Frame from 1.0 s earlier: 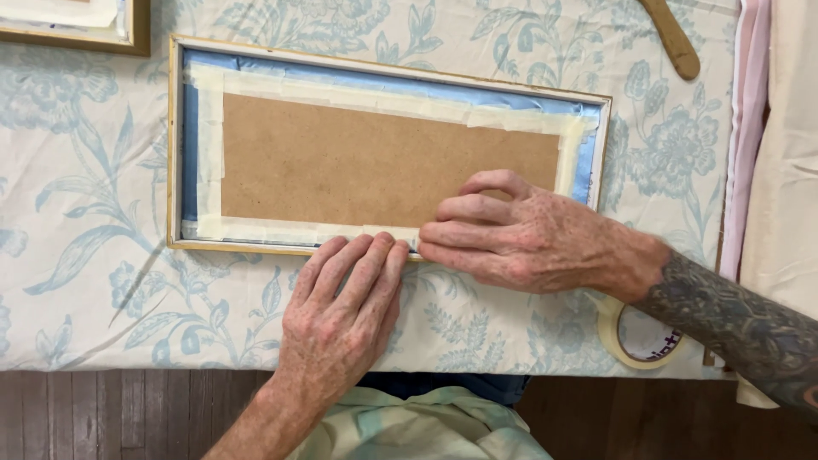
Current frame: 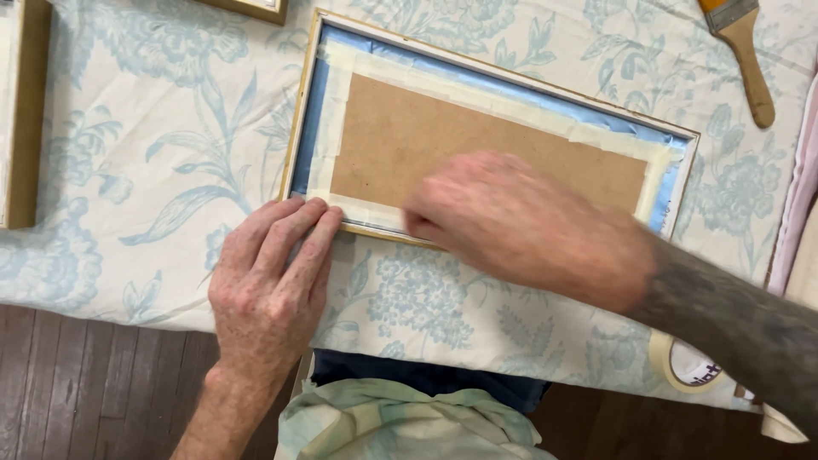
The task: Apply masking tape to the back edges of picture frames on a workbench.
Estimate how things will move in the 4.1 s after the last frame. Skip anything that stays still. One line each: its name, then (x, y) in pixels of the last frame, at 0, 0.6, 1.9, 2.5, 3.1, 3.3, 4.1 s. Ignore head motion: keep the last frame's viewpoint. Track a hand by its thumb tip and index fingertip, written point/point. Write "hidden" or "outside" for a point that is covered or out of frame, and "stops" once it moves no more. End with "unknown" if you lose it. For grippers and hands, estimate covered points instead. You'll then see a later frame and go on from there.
left hand: (324, 226)/(339, 208) (305, 224)/(275, 196) (277, 221)/(295, 210) (322, 242)/(348, 197) (357, 251)/(349, 221) (219, 85)/(188, 19) outside
right hand: (415, 229)/(443, 251) (363, 224)/(381, 239) (406, 222)/(348, 197) (448, 270)/(424, 215) (473, 310)/(462, 248) (434, 161)/(404, 94) (275, 6)/outside

